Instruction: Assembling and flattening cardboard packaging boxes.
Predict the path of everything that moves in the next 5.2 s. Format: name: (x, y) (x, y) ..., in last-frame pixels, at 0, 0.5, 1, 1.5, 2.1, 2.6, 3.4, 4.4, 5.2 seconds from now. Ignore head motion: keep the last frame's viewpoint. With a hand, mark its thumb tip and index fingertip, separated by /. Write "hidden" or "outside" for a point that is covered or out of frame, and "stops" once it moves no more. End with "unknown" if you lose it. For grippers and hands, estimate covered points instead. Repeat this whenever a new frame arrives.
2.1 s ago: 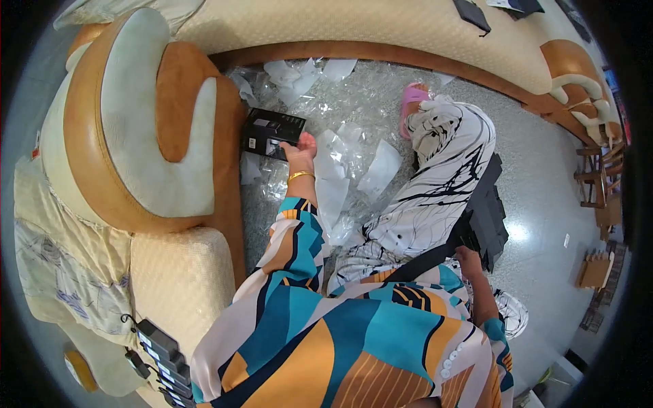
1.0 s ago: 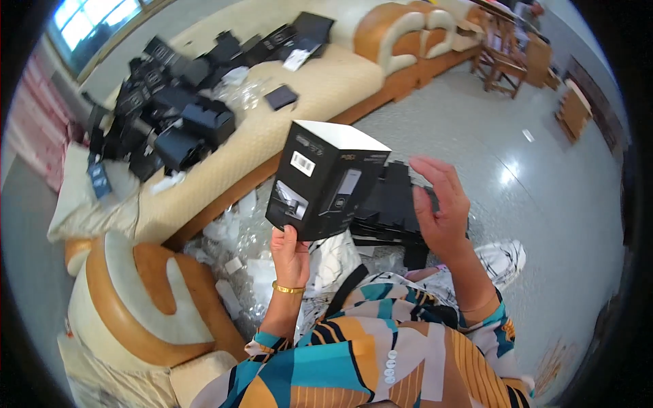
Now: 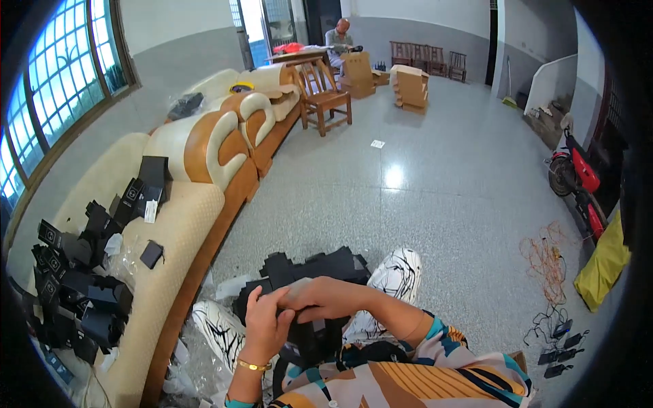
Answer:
black printed box sleeve with white inside: (311, 328) (311, 332) (314, 338) (312, 329) (310, 327) (288, 329) (304, 338) (315, 336) (293, 337)
left hand: (295, 309)/(290, 303) (289, 299)/(284, 312) (290, 296)/(285, 311) (276, 292)/(272, 311) (279, 291)/(279, 306) (245, 295)/(256, 315) (262, 302)/(265, 318) (282, 299)/(283, 318) (260, 300)/(264, 319)
right hand: (301, 323)/(287, 312) (294, 331)/(294, 314) (296, 330)/(307, 313) (304, 321)/(294, 309) (313, 319)/(302, 314) (299, 312)/(274, 282) (309, 345)/(309, 330) (314, 330)/(319, 342) (334, 358)/(326, 345)

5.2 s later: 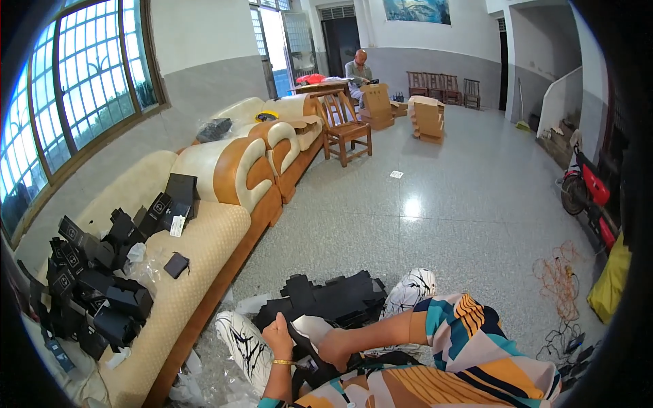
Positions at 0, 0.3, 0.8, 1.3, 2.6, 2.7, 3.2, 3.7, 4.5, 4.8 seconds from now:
black printed box sleeve with white inside: (309, 349) (308, 348) (297, 347) (292, 348) (299, 349) (300, 349) (303, 347) (308, 356) (309, 306) (315, 287)
left hand: (280, 312)/(282, 331) (276, 315)/(279, 333) (261, 323)/(267, 340) (257, 331)/(268, 344) (265, 334)/(273, 344) (266, 334)/(273, 345) (266, 334)/(274, 343) (249, 336)/(260, 341) (279, 330)/(284, 322) (296, 322)/(303, 313)
right hand: (348, 370)/(341, 358) (345, 368)/(336, 360) (327, 367)/(323, 354) (315, 360)/(315, 354) (322, 359)/(309, 350) (323, 359)/(309, 349) (324, 360)/(309, 349) (331, 346)/(330, 325) (356, 298)/(356, 294) (358, 286)/(357, 280)

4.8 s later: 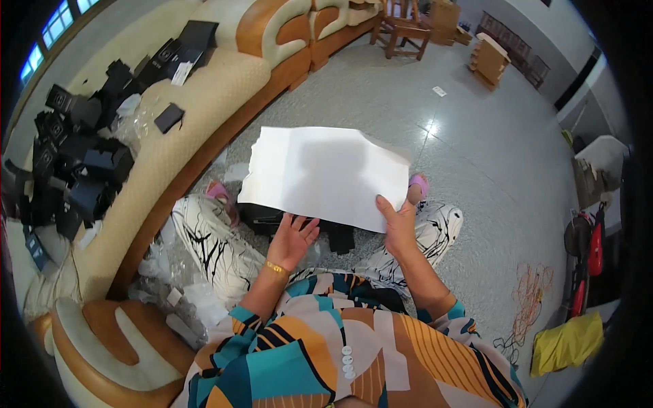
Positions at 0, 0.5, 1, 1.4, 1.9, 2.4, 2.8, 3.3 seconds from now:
black printed box sleeve with white inside: (326, 177) (322, 176) (327, 155) (333, 201) (333, 201) (332, 206) (334, 210) (340, 209)
left hand: (290, 214)/(300, 204) (250, 186)/(255, 182) (266, 163)/(266, 166) (286, 202)/(283, 206) (289, 210)/(296, 192) (306, 230)/(309, 201) (307, 230)/(315, 191) (309, 221)/(313, 193)
right hand: (381, 197)/(379, 189) (394, 179)/(392, 180) (390, 149)/(385, 159) (380, 199)/(382, 207) (374, 200)/(376, 190) (365, 207)/(361, 193) (367, 205)/(363, 190) (372, 204)/(367, 186)

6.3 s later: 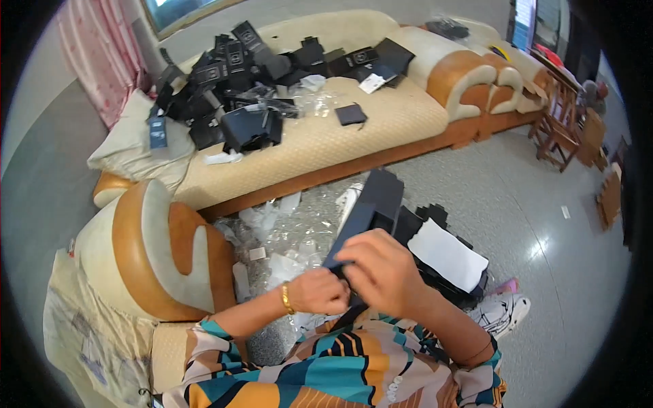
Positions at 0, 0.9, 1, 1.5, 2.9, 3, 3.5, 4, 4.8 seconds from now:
black cardboard box with hinged lid: (359, 240) (367, 257) (359, 254) (355, 258) (374, 247) (401, 267) (432, 282) (437, 289) (427, 293)
left hand: (341, 297)/(338, 299) (369, 256)/(372, 216) (357, 247)/(364, 209) (336, 243)/(336, 231) (365, 267)/(362, 251) (387, 269)/(384, 259) (336, 181)/(334, 181) (411, 214)/(406, 206) (392, 197)/(387, 201)
right hand: (354, 275)/(349, 267) (358, 301)/(358, 297) (357, 300)/(357, 297) (385, 285)/(381, 282) (360, 282)/(366, 268) (376, 281)/(378, 270) (402, 284)/(397, 283) (391, 294)/(384, 300) (358, 313)/(348, 326)

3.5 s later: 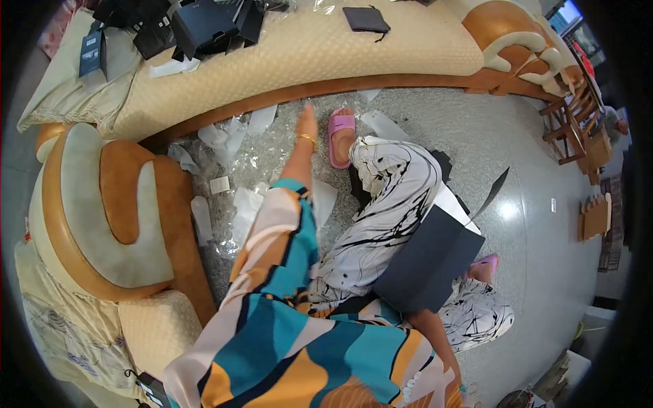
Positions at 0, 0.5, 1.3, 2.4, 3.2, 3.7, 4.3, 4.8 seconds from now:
black cardboard box with hinged lid: (428, 260) (432, 269) (423, 271) (404, 243) (387, 217) (381, 219) (384, 219) (381, 214)
left hand: (330, 107)/(326, 105) (431, 184)/(424, 168) (404, 147)/(396, 149) (355, 126)/(351, 127) (353, 112)/(358, 114) (343, 105)/(351, 110) (336, 111)/(340, 116) (328, 114)/(327, 107)
right hand: (400, 264)/(391, 255) (385, 274)/(373, 272) (345, 293)/(330, 301) (382, 268)/(381, 246) (354, 264)/(368, 236) stops

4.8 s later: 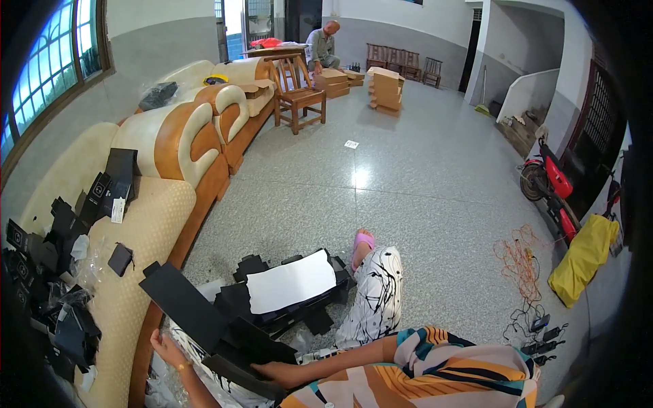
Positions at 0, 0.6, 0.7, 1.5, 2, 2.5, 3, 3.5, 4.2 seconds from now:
black cardboard box with hinged lid: (237, 349) (223, 370) (223, 373) (223, 373) (226, 373) (228, 379) (216, 381) (227, 385) (220, 394)
black folded cardboard insert: hidden (236, 370) (234, 371) (234, 371) (237, 371) (238, 377) (242, 376) (239, 337) (236, 325)
left hand: (164, 335)/(160, 332) (244, 395)/(191, 392) (250, 394)/(191, 389) (238, 395)/(235, 388) (235, 394)/(228, 385) (237, 395)/(230, 386) (235, 390)/(232, 381) (224, 396)/(210, 385) (225, 388)/(178, 361)
right hand: (261, 384)/(248, 365) (248, 395)/(236, 382) (246, 394)/(236, 382) (253, 395)/(241, 375) (255, 393)/(243, 372) (256, 394)/(253, 381) (256, 385)/(246, 374) (273, 311)/(251, 319) (275, 300)/(251, 303)

